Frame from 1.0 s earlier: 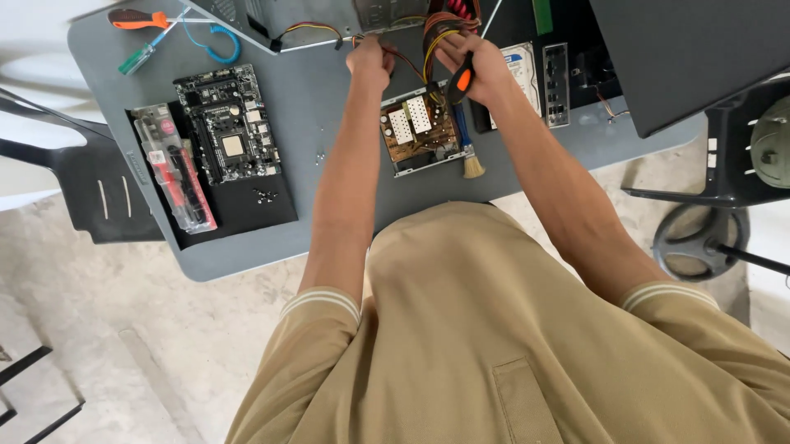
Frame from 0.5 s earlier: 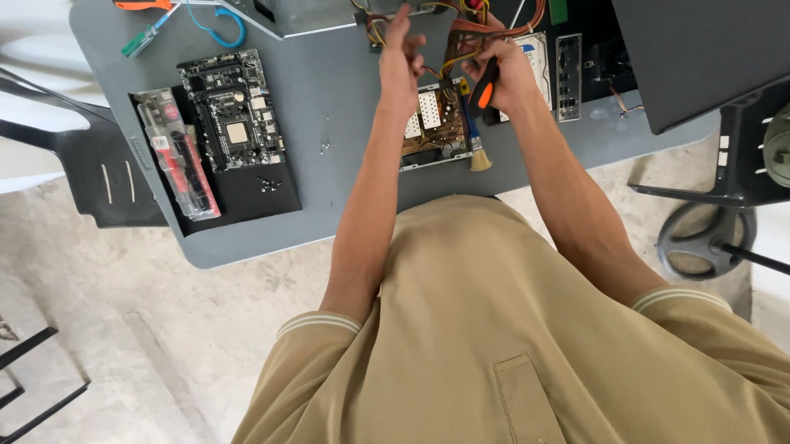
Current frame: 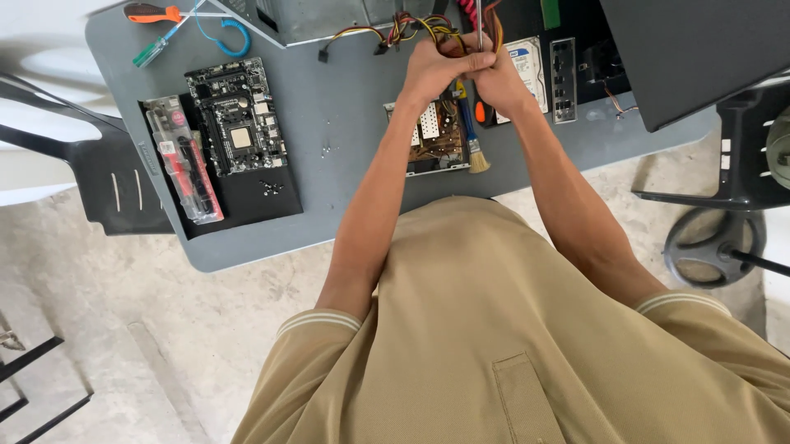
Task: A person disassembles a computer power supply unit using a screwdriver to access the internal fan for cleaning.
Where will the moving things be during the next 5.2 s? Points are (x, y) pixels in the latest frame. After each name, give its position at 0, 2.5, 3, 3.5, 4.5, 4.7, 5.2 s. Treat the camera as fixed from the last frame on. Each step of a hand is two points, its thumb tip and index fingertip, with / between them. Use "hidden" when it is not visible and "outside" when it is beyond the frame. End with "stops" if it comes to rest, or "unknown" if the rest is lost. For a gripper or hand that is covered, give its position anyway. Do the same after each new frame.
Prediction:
orange and black screwdriver: (480, 81) hidden hidden (521, 108) (500, 179) (506, 196) (495, 187)
open power supply unit: (432, 133) (432, 133) (426, 117) (423, 96) (425, 112) (432, 102) (437, 97)

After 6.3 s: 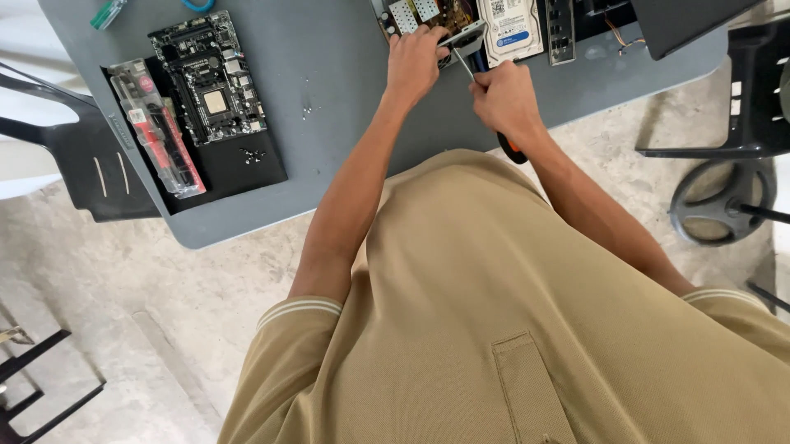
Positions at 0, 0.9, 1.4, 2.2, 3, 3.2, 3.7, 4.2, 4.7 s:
orange and black screwdriver: (491, 111) (476, 111) (470, 109) stops
left hand: (445, 43)/(446, 28) (434, 42)/(441, 28) (427, 50)/(437, 31) (497, 117)/(466, 127) (489, 122)/(479, 127) (482, 125)/(478, 122) (491, 122)/(479, 125) (492, 120)/(479, 121) (490, 109)/(483, 114)
right hand: (478, 83)/(491, 103) (458, 70)/(462, 95) (446, 74)/(447, 80) (444, 73)/(447, 79) (440, 77)/(450, 80) (440, 75)/(447, 81) (443, 76)/(447, 76) (435, 82)/(449, 73) (437, 68)/(442, 74)

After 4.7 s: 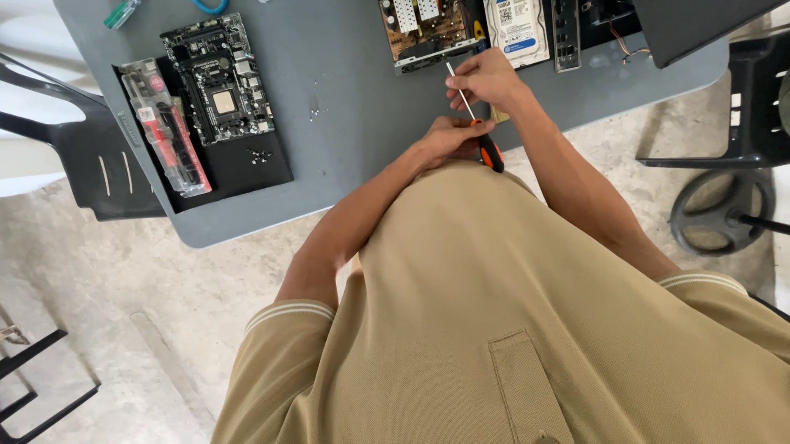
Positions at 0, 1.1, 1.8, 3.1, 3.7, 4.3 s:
orange and black screwdriver: (473, 120) (457, 133) (426, 101) (408, 135) stops
small silver screw: hidden (408, 103) (325, 89) stops
left hand: (496, 123)/(488, 127) (402, 97)/(405, 105) (394, 92)/(396, 88) (423, 145)/(425, 145) (421, 142)/(425, 142) (416, 133)/(423, 133)
right hand: (444, 81)/(449, 88) (409, 98)/(411, 116) (413, 38)/(406, 47) (398, 105)/(395, 105) stops

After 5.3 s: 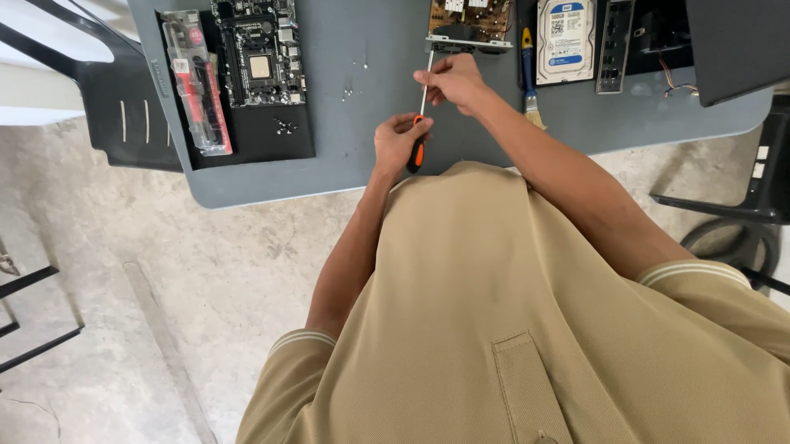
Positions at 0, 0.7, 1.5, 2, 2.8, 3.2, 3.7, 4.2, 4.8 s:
orange and black screwdriver: (422, 112) (415, 111) (376, 114) (340, 61) (433, 115) (447, 109) (450, 110) (458, 105) (462, 108)
small silver screw: hidden (428, 41) (404, 107) (357, 67) stops
left hand: (428, 119)/(423, 119) (407, 111)/(418, 115) (401, 107)/(403, 117) (352, 70)/(356, 73) (433, 122)/(426, 136) (448, 131)/(430, 145) (449, 128)/(437, 142) (455, 116)/(461, 126) (459, 121)/(467, 118)
right hand: (412, 74)/(425, 80) (425, 36)/(421, 47) (404, 108)/(401, 112) (437, 109)/(435, 101) (438, 89)/(435, 99) (448, 83)/(444, 90) (450, 82)/(449, 90) (457, 80)/(458, 85) (459, 83)/(458, 91)

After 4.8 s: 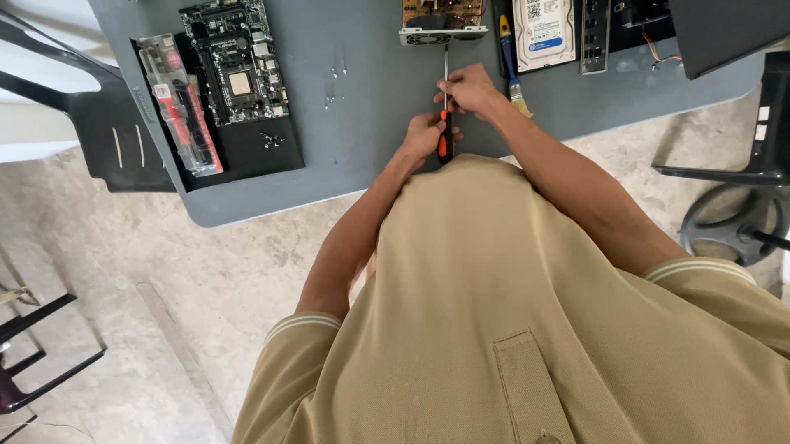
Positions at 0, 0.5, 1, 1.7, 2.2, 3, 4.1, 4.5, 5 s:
orange and black screwdriver: (446, 107) (448, 107) (448, 107) (449, 107) (441, 110) (485, 107) (478, 101) (424, 93) (402, 112)
small silver screw: hidden hidden hidden hidden (428, 44) (452, 107) (344, 80) (337, 78) (337, 78)
left hand: (443, 121)/(452, 117) (454, 122)/(453, 130) (450, 123)/(454, 128) (448, 118)/(459, 118) (426, 42)/(419, 58) (446, 102)/(442, 91) (343, 81)/(344, 71) (423, 113)/(420, 120) (411, 130)/(407, 140)
right hand: (440, 83)/(440, 91) (437, 84)/(445, 90) (439, 83)/(444, 88) (440, 85)/(445, 91) (429, 93)/(436, 98) (485, 85)/(480, 90) (473, 81)/(466, 87) (424, 61)/(420, 71) (399, 85)/(397, 96)

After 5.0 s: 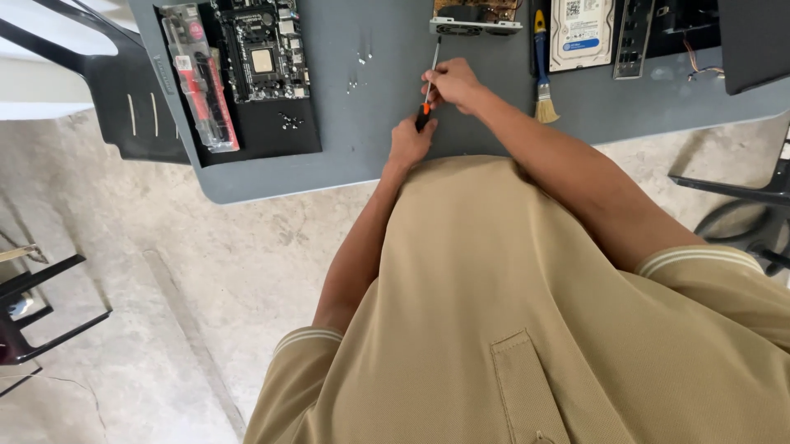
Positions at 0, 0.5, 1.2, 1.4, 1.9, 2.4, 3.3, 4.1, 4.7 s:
left hand: (434, 120)/(429, 131) (441, 117)/(436, 128) (430, 113)/(423, 132) (420, 112)/(435, 121) (433, 110)/(435, 122) (439, 106)/(430, 120) (430, 98)/(417, 99) (412, 101)/(421, 98) (404, 107)/(419, 107)
right hand: (427, 73)/(423, 84) (428, 70)/(425, 82) (424, 70)/(427, 79) (423, 73)/(426, 79) (425, 70)/(431, 73) (420, 68)/(429, 77) (422, 55)/(426, 64) (426, 44)/(431, 52) (433, 33)/(430, 40)

